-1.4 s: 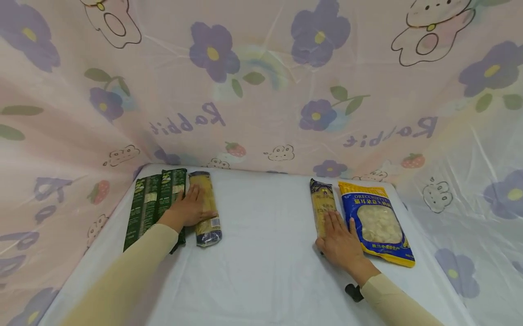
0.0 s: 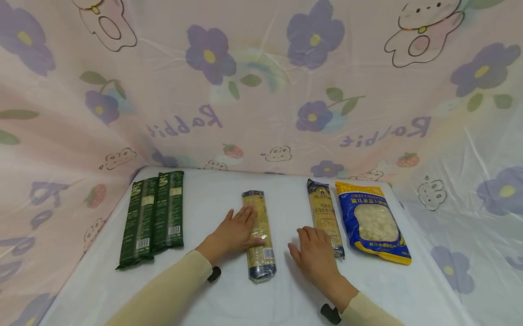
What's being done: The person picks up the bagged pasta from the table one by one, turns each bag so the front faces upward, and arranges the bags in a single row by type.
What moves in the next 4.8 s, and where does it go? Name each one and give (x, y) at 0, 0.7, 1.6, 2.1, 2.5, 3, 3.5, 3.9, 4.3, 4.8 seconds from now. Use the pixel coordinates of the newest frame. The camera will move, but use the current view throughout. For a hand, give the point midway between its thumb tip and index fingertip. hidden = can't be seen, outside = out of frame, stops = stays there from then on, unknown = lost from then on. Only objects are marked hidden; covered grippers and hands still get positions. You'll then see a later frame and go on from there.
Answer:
clear and navy La Sicilia spaghetti bag: (258, 233) (259, 234) (261, 230) (267, 216) (281, 207) (278, 208) (267, 207) (265, 207) (263, 211) (262, 217)
left hand: (262, 227) (259, 198) (266, 189) (278, 176) (288, 166) (283, 168) (265, 166) (259, 162) (253, 163) (251, 171)
right hand: (297, 239) (270, 269) (274, 267) (275, 261) (286, 245) (279, 251) (276, 248) (276, 249) (276, 256) (278, 260)

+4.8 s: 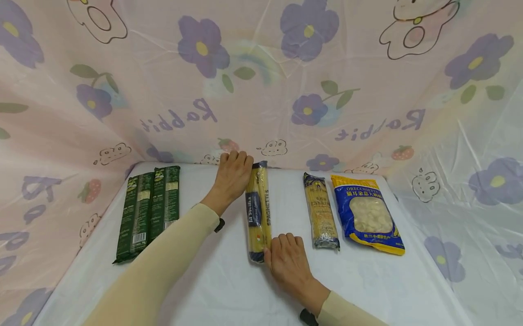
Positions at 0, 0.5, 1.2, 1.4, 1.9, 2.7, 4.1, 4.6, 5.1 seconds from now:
clear and navy La Sicilia spaghetti bag: (258, 211) (255, 218) (257, 220) (258, 220) (260, 221) (260, 227) (287, 214) (289, 212) (291, 212)
left hand: (247, 166) (245, 173) (248, 176) (249, 176) (253, 176) (254, 179) (290, 215) (261, 212) (170, 199)
right hand: (274, 253) (271, 259) (273, 259) (273, 259) (275, 260) (275, 261) (288, 235) (291, 233) (288, 226)

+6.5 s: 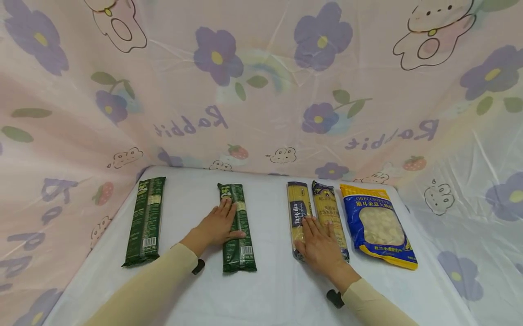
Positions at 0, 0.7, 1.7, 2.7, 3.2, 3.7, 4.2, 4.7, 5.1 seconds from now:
green Olivoila spaghetti bag: (237, 225) hidden (256, 238) (257, 238) (259, 232) (278, 204) (279, 211) (276, 214) (269, 211)
right hand: (302, 232) (302, 232) (272, 278) (271, 281) (272, 279) (285, 253) (285, 259) (269, 264) (279, 249)

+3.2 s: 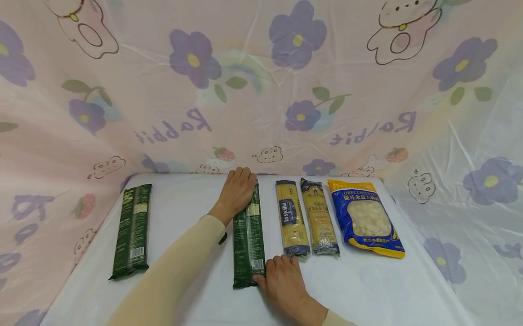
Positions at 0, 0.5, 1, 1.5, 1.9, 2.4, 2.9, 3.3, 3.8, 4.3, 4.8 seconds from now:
green Olivoila spaghetti bag: (248, 233) (265, 203) (266, 210) (263, 213) (257, 210) (252, 213) (247, 224) (247, 225) (246, 232) stops
left hand: (254, 183) (264, 160) (271, 166) (267, 169) (254, 173) (244, 169) (236, 175) (236, 177) (236, 183) (237, 185) (238, 188)
right hand: (264, 279) (276, 252) (276, 258) (261, 264) (270, 248) (268, 250) (265, 256) (265, 257) (264, 261) stops

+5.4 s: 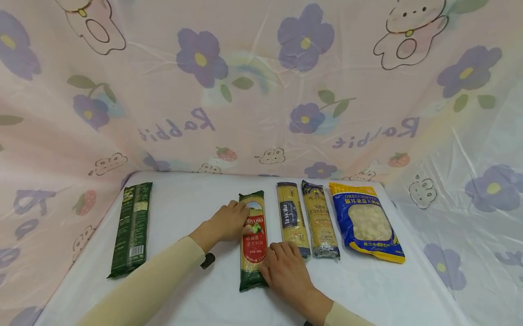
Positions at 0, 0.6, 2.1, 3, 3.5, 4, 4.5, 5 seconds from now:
green Olivoila spaghetti bag: (253, 238) (257, 228) stops
green Olivoila spaghetti bag: (132, 228) (132, 228) (132, 228) (137, 226) (176, 232) (189, 236) (202, 239) (215, 243)
right hand: (266, 261) (262, 250) (265, 245) (265, 245) unknown

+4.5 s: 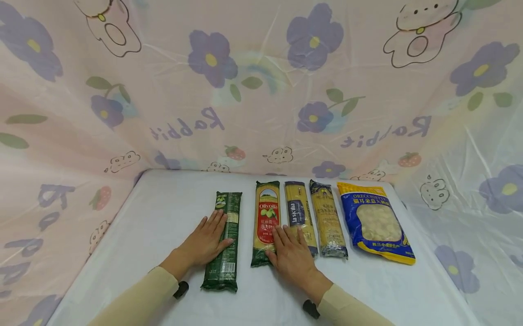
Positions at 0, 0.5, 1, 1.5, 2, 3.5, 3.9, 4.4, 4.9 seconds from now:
green Olivoila spaghetti bag: (211, 235) (223, 239) (224, 240) (223, 239) (226, 232) (238, 210) (232, 210) (228, 217) (225, 226)
right hand: (272, 242) (263, 252) (236, 282) (235, 282) (239, 278) (246, 249) (248, 245) (246, 249) (244, 256)

